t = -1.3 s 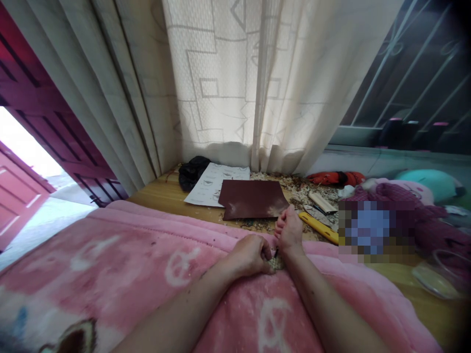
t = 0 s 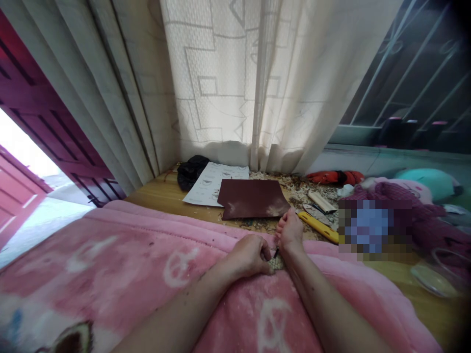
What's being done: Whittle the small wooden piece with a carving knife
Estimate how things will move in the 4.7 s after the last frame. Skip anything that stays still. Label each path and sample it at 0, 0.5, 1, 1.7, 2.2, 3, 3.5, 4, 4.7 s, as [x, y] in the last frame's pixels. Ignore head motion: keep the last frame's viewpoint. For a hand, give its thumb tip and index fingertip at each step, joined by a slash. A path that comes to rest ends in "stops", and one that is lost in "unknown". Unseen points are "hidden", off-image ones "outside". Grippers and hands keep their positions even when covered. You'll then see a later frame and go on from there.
right hand: [294, 206]/[287, 219] [280, 202]/[276, 217] [281, 201]/[277, 216] [284, 204]/[279, 217] [280, 202]/[278, 216] [294, 202]/[288, 216] [294, 201]/[286, 215] [290, 202]/[283, 216] [281, 204]/[276, 220]

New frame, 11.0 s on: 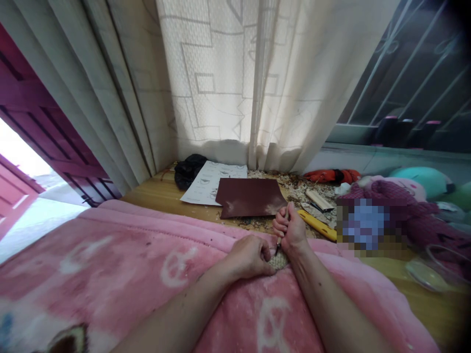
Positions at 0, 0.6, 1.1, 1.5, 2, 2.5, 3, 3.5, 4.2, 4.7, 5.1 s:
wood-handled carving knife: [282, 231] [280, 231] [280, 230] [280, 230] [281, 230] [274, 232] stops
right hand: [291, 201]/[286, 214] [288, 200]/[283, 214] [288, 200]/[282, 214] [286, 200]/[280, 215] [289, 201]/[282, 215] [276, 201]/[272, 217] [273, 200]/[271, 216] [278, 201]/[275, 216] [273, 201]/[271, 216] [280, 202]/[277, 216] [271, 201]/[270, 217]

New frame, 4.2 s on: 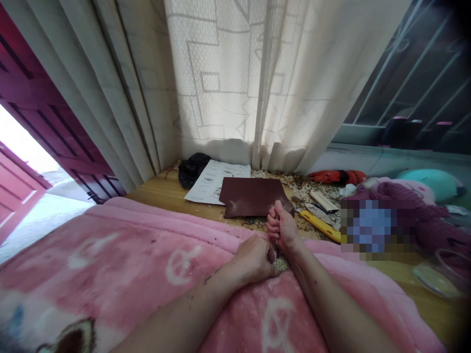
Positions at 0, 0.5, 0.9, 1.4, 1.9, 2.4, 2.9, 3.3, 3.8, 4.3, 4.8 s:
right hand: [278, 201]/[276, 216] [285, 202]/[282, 216] [277, 202]/[275, 218] [284, 202]/[281, 216] [277, 201]/[275, 217] [280, 202]/[277, 217] [288, 206]/[284, 218] [275, 202]/[274, 217] [287, 206]/[283, 218] [276, 203]/[274, 217] [282, 205]/[280, 217]

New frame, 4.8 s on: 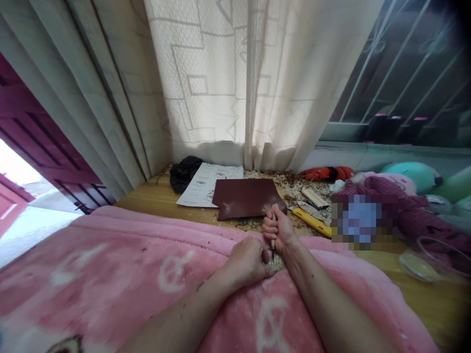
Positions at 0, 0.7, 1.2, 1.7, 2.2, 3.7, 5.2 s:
small wooden piece: [275, 264] [276, 259] [276, 258] [279, 241] [262, 223] [259, 234] [271, 250]
wood-handled carving knife: [274, 234] [286, 230] [287, 229] [295, 224] [285, 230] [283, 235] [287, 227]
left hand: [268, 271]/[267, 267] [275, 257]/[270, 257] [280, 249]/[269, 254] [282, 240]/[271, 247] [267, 222]/[261, 227] [262, 238]/[260, 226] [276, 262]/[273, 249]
right hand: [274, 205]/[272, 217] [287, 202]/[287, 213] [290, 202]/[290, 212] [303, 196]/[299, 208] [271, 206]/[276, 214] [267, 234]/[265, 226] [293, 198]/[285, 206]

